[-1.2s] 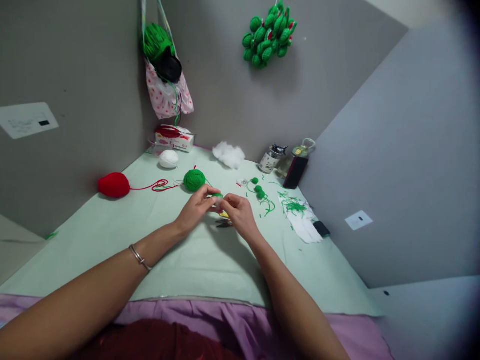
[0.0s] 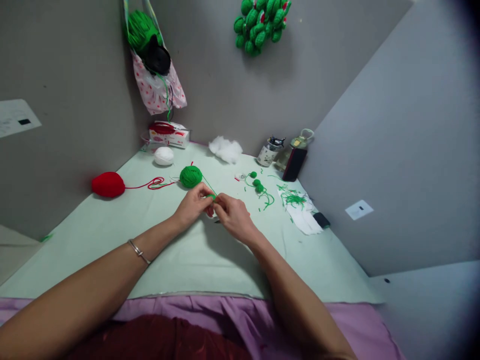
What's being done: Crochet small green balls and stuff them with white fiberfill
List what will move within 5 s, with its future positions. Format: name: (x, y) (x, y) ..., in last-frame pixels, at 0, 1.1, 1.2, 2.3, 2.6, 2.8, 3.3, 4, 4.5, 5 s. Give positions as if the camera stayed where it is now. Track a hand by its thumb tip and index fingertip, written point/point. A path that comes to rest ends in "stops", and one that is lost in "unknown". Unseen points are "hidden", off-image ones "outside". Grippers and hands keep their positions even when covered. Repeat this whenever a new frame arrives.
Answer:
small green crocheted ball: (213, 198) (215, 193) (214, 193) (211, 195) (213, 193) (215, 193) (212, 194) (181, 165) (202, 180) (214, 207)
yellow-handled crochet hook: (220, 210) (220, 210) (220, 210) (220, 210) (220, 210) (220, 210) (223, 210) (226, 211) (263, 182) (263, 210)
left hand: (220, 200)/(212, 195) (221, 196)/(214, 192) (221, 194)/(215, 192) (220, 196)/(212, 191) (220, 196)/(211, 192) (221, 194)/(214, 191) (218, 194)/(210, 191) (188, 165)/(181, 157) (207, 179)/(204, 174) (219, 206)/(211, 200)
right hand: (216, 205)/(217, 212) (217, 195)/(221, 204) (218, 195)/(222, 204) (214, 202)/(215, 209) (214, 199)/(216, 208) (215, 196)/(220, 206) (211, 203)/(210, 209) (237, 206)/(232, 206) (261, 190)/(257, 190) (247, 201)/(226, 203)

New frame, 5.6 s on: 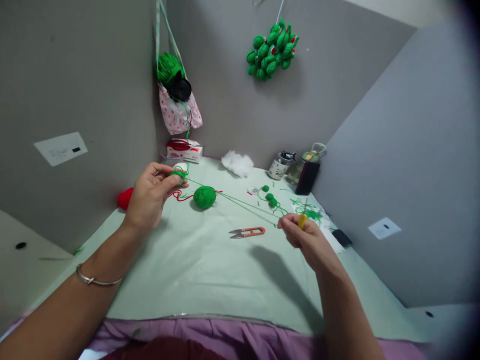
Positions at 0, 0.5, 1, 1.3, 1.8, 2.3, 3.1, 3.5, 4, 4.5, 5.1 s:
small green crocheted ball: (179, 175) (185, 182) (232, 208) (240, 223) (243, 227) (252, 234) (255, 240) (251, 238) (254, 240) (246, 234) (248, 239)
yellow-handled crochet hook: (302, 221) (327, 222) (315, 224) (301, 228) (300, 231) (287, 240) (287, 249) (289, 237) (295, 242) (302, 250) (302, 266)
left hand: (185, 175)/(173, 172) (189, 181)/(179, 178) (234, 206)/(236, 202) (246, 219)/(244, 215) (249, 223)/(243, 220) (258, 231)/(252, 228) (261, 233)/(253, 232) (258, 232)/(250, 231) (262, 235)/(257, 229) (253, 229)/(247, 227) (253, 235)/(249, 233)
right hand: (282, 219)/(279, 229) (307, 210)/(306, 219) (319, 205)/(298, 215) (310, 218)/(280, 223) (281, 224)/(276, 221) (266, 234)/(261, 230) (267, 235)/(257, 226) (278, 227)/(266, 228) (278, 233)/(267, 231) (282, 245)/(278, 242) (275, 261)/(275, 260)

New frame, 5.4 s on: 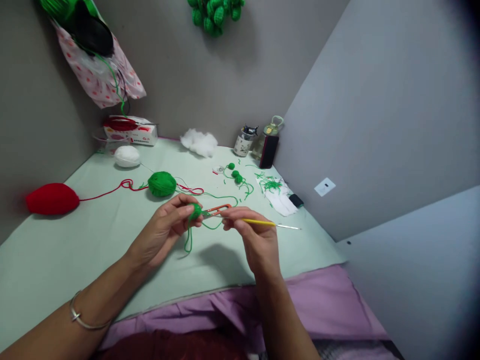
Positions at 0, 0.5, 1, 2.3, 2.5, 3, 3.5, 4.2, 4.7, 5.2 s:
small green crocheted ball: (194, 212) (197, 213) (201, 217) (203, 223) (204, 224) (210, 227) (233, 222) (235, 226) (228, 224) (225, 221)
yellow-handled crochet hook: (257, 222) (258, 218) (222, 224) (268, 227) (263, 230) (237, 240) (260, 231) (267, 231) (261, 232) (256, 228)
left hand: (201, 206)/(198, 205) (205, 209)/(199, 207) (204, 212)/(209, 198) (209, 214)/(207, 216) (210, 215)/(205, 217) (216, 217)/(205, 227) (192, 220)/(186, 244) (220, 228)/(217, 235) (230, 229)/(227, 189) (225, 222)/(230, 205)
right hand: (234, 219)/(230, 218) (237, 213)/(232, 211) (224, 231)/(214, 230) (242, 217)/(231, 218) (241, 220)/(233, 221) (213, 234)/(211, 222) (233, 222)/(239, 215) (245, 218)/(246, 219) (241, 216)/(242, 216) (233, 212)/(228, 211)

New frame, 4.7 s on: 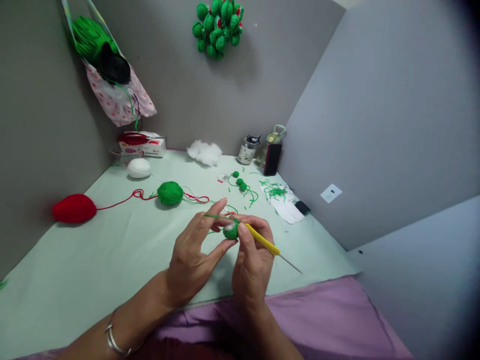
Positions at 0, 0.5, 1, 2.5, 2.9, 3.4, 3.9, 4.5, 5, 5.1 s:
small green crocheted ball: (231, 231) (228, 228) (232, 242) (225, 239) (224, 241) (225, 244) (225, 244) (223, 247) (221, 247) (220, 244)
yellow-handled crochet hook: (263, 239) (257, 235) (269, 251) (266, 252) (267, 246) (268, 250) (268, 243) (281, 236) (273, 259) (278, 280)
left hand: (233, 236)/(228, 198) (228, 230)/(233, 213) (234, 249)/(236, 210) (230, 247)/(231, 214) (228, 246)/(214, 197) (232, 247)/(218, 198) (229, 250)/(219, 199) (226, 250)/(225, 200) (221, 250)/(233, 224) (224, 246)/(225, 205)
right hand: (243, 223)/(244, 223) (235, 220)/(231, 218) (238, 229)/(235, 229) (238, 229)/(236, 226) (246, 234)/(244, 229) (245, 241)/(245, 236) (251, 238)/(247, 236) (259, 238)/(247, 241) (243, 254)/(229, 255) (242, 256)/(226, 253)

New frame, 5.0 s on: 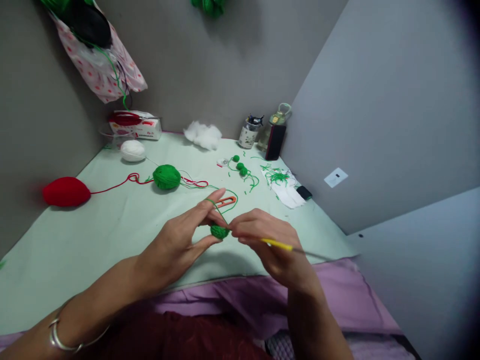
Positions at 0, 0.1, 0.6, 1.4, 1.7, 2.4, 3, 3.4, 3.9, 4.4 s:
small green crocheted ball: (219, 231) (218, 228) (220, 223) (229, 233) (227, 235) (228, 234) (222, 236) (226, 238) (230, 243) (226, 240)
yellow-handled crochet hook: (275, 243) (279, 264) (268, 269) (245, 276) (280, 250) (259, 266) (287, 231) (283, 227) (278, 232) (277, 224)
left hand: (219, 233)/(232, 207) (222, 230)/(223, 187) (225, 227)/(211, 185) (233, 237)/(217, 186) (231, 242)/(229, 196) (235, 240)/(231, 195) (222, 238)/(235, 205) (227, 242)/(236, 205) (231, 247)/(239, 209) (231, 249)/(238, 205)
right hand: (243, 238)/(227, 238) (241, 240)/(224, 237) (240, 245)/(225, 236) (236, 243)/(225, 236) (247, 237)/(241, 232) (241, 237)/(234, 226) (272, 226)/(259, 226) (275, 223)/(263, 226) (263, 230)/(252, 231) (263, 224)/(249, 227)

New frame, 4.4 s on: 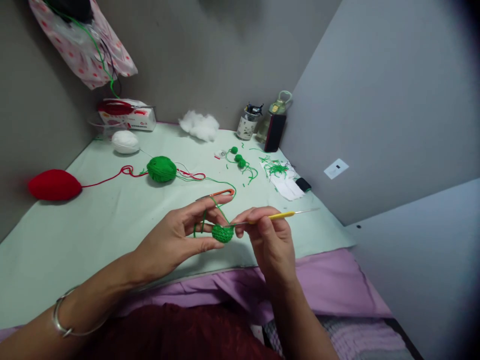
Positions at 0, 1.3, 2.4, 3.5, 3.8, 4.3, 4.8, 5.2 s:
small green crocheted ball: (223, 233) (219, 223) (218, 235) (224, 230) (221, 233) (229, 236) stops
yellow-handled crochet hook: (276, 216) (276, 266) (290, 234) (295, 250) (292, 226) (281, 233) (290, 217) (295, 241)
left hand: (228, 241)/(235, 197) (228, 230)/(235, 199) (220, 246)/(234, 197) (227, 233)/(236, 197) (224, 232)/(236, 205) (236, 247)/(241, 203) (233, 249)/(244, 211) (233, 244)/(243, 213)
right hand: (261, 216)/(246, 220) (241, 238)/(226, 235) (264, 232)/(253, 229) (257, 236)/(249, 227) (274, 222)/(263, 223) (257, 230)/(245, 226) (273, 221)/(257, 226) (261, 243)/(244, 239)

